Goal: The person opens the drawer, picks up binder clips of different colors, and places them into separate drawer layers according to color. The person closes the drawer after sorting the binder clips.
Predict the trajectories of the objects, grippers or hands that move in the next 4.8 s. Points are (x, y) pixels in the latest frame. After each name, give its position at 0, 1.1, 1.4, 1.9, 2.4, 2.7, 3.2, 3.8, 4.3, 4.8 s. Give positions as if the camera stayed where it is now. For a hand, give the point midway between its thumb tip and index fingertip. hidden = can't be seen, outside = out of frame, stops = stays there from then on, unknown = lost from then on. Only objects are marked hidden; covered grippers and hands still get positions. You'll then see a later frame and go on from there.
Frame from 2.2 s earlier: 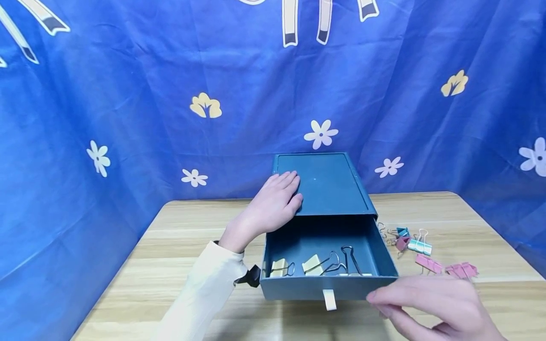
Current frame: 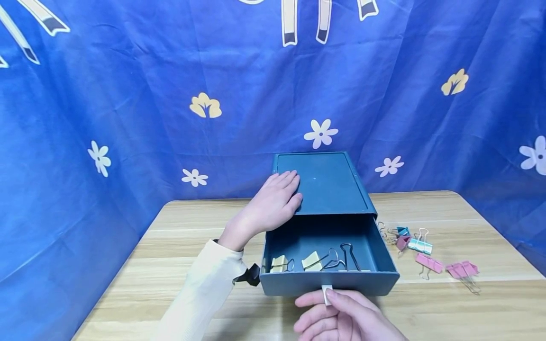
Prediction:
teal drawer with white tab (upper tier): (328, 259) (325, 239) (324, 236) (323, 231) stops
right hand: (296, 299) (297, 262) (297, 258) (295, 246) (294, 239) (294, 238) (294, 237) (291, 272) (295, 275) (297, 266)

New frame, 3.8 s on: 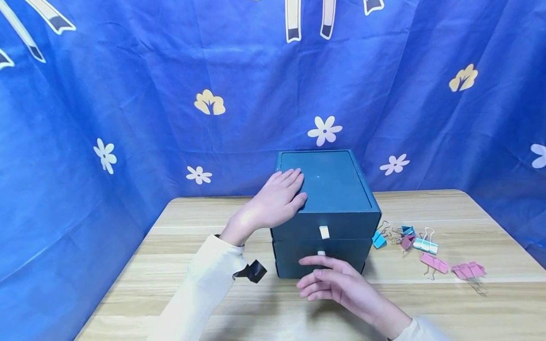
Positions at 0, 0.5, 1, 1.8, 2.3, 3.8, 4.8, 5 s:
teal drawer with white tab (lower tier): (322, 258) (322, 258) (322, 258) (319, 257) (320, 259) (324, 276) (327, 284) (327, 285)
right hand: (293, 269) (297, 272) (300, 264) (300, 263) (299, 269) (299, 322) outside outside

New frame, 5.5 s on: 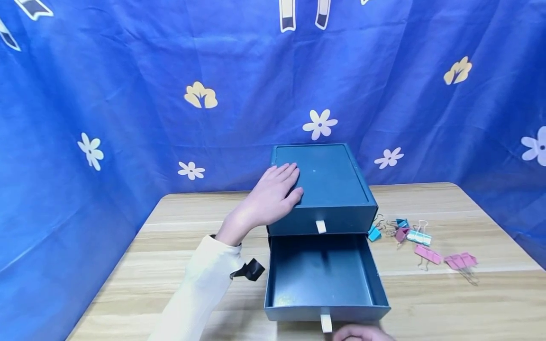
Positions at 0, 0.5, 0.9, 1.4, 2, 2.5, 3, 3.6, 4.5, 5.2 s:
pink binder clip: (401, 234) (401, 234) (401, 234) (401, 234) (395, 239) (391, 243) (390, 241) (390, 253) (309, 288) (285, 296)
right hand: outside (376, 286) (388, 250) (389, 244) (386, 244) (390, 242) (391, 238) (387, 246) (289, 281) (268, 291)

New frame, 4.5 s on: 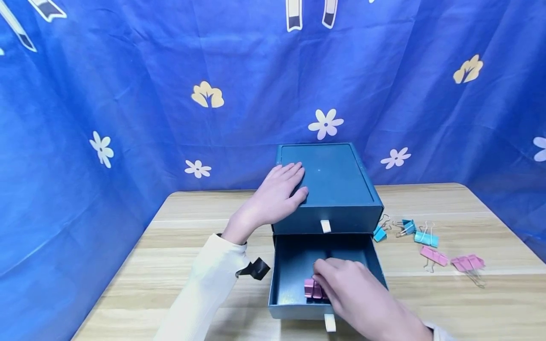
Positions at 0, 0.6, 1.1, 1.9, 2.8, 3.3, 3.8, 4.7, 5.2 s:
pink binder clip: (316, 289) (290, 296) stops
right hand: (296, 282) (274, 292) (275, 287) (403, 240) (458, 258) (467, 265) (470, 270) (468, 278) (469, 272)

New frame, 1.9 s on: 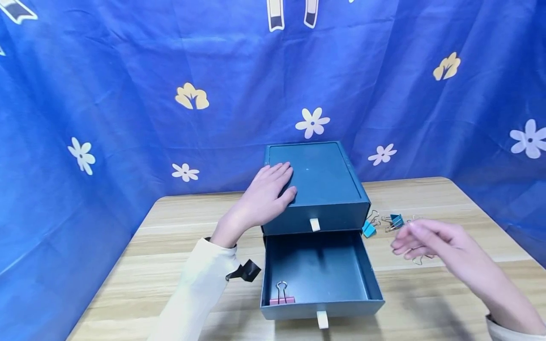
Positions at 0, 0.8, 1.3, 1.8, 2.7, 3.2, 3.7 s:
right hand: (390, 234) (443, 250) (452, 256) (456, 261) (454, 269) (455, 264) (457, 257)

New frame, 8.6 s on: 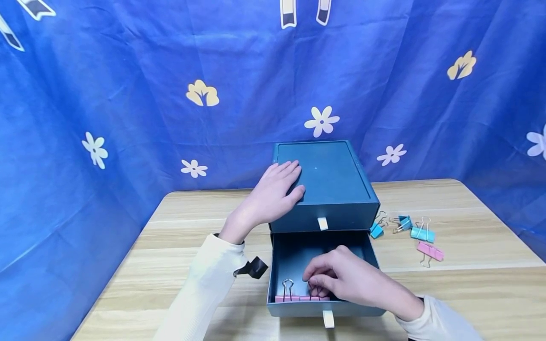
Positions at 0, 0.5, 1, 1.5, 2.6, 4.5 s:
right hand: (292, 285) (302, 269) (338, 252) (376, 242) (414, 231) (421, 247)

